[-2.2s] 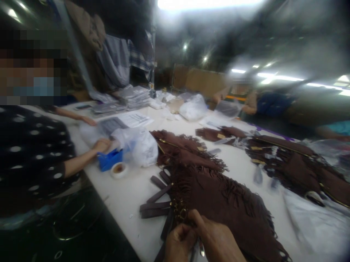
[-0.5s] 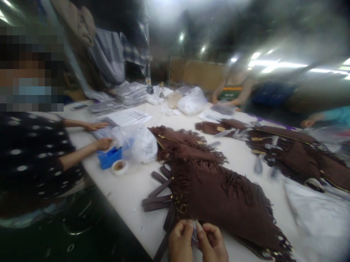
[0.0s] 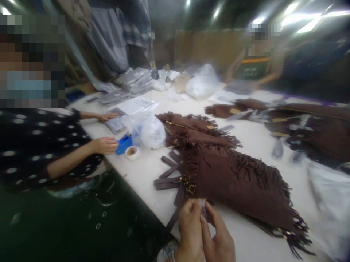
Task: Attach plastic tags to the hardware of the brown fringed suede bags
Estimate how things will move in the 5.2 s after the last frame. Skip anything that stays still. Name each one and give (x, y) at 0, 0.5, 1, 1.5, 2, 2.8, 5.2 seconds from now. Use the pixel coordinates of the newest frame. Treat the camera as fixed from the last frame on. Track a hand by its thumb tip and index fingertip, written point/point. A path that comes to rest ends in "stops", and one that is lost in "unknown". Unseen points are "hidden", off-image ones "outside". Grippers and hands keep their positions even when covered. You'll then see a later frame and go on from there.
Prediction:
clear plastic sleeve: (204, 213) (204, 212) (204, 218) (205, 222) (207, 221) (206, 221) (219, 206)
right hand: (203, 217)/(204, 204) (204, 212)/(205, 204) (207, 212)/(206, 205) (208, 211)/(207, 207) (208, 215)/(210, 215) (207, 214)/(208, 216) outside

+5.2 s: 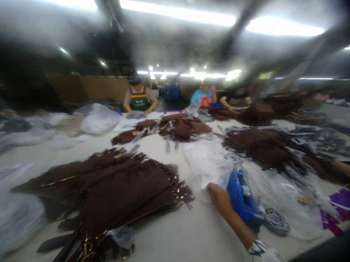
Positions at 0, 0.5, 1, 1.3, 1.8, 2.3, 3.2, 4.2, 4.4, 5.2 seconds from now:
brown fringed suede bag: (131, 193) (131, 193) (131, 193) (131, 193) (131, 193) (131, 193) (122, 199) (125, 195) (130, 191) (131, 192)
clear plastic sleeve: (203, 191) (207, 188) (186, 230) outside outside outside outside outside outside outside
right hand: (210, 190)/(208, 192) (211, 193)/(211, 197) (194, 228)/(196, 232) (160, 255)/outside outside outside outside outside (79, 261)/(84, 259) outside/(92, 256)

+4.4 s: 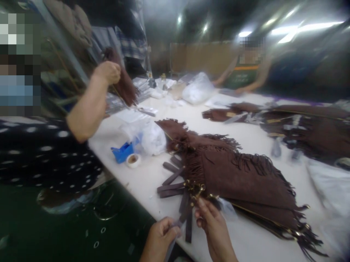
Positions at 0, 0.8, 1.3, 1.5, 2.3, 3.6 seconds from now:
clear plastic sleeve: (177, 228) (194, 211) (195, 205) (195, 201) (202, 195) (201, 196)
left hand: (181, 227)/(181, 231) (194, 199)/(196, 194) (195, 194)/(199, 195) (195, 191)/(198, 190) (199, 189)/(203, 182) (199, 195)/(201, 203)
right hand: (201, 201)/(197, 199) (204, 209)/(201, 201) (200, 208)/(197, 213) (202, 205)/(196, 202) (200, 198)/(196, 198) (203, 202)/(201, 204)

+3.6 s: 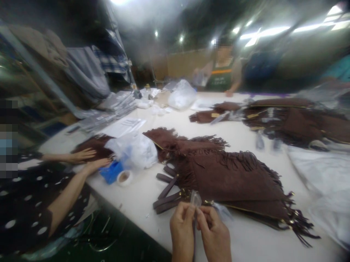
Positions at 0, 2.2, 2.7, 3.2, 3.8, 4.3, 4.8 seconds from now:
clear plastic sleeve: (195, 205) hidden hidden (196, 234) (193, 223) (193, 222) (197, 221)

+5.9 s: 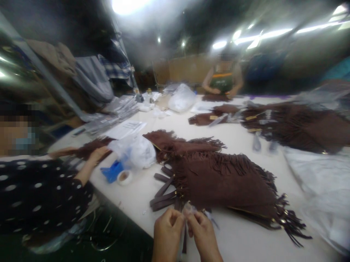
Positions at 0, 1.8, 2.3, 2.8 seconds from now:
brown fringed suede bag: (229, 184) outside stops
brown fringed suede bag: hidden (261, 182) (284, 186) (233, 184)
right hand: (187, 209)/(189, 224) (345, 239)/(326, 219) outside (337, 194)/(319, 187)

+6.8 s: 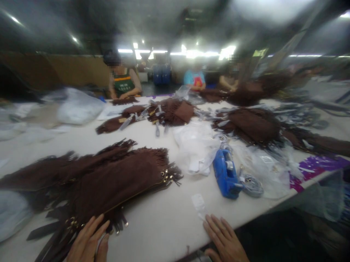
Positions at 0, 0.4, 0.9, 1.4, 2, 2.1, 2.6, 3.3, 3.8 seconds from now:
clear plastic sleeve: (199, 205) (200, 211) (177, 247) (137, 261) outside outside outside outside outside
right hand: (209, 243)/(204, 224) (215, 240)/(206, 224) (193, 246)/(193, 254) (144, 242)/(148, 249) (107, 255)/outside (100, 258)/outside (87, 233)/(95, 231) (66, 240)/(77, 245) (64, 241)/(78, 247)

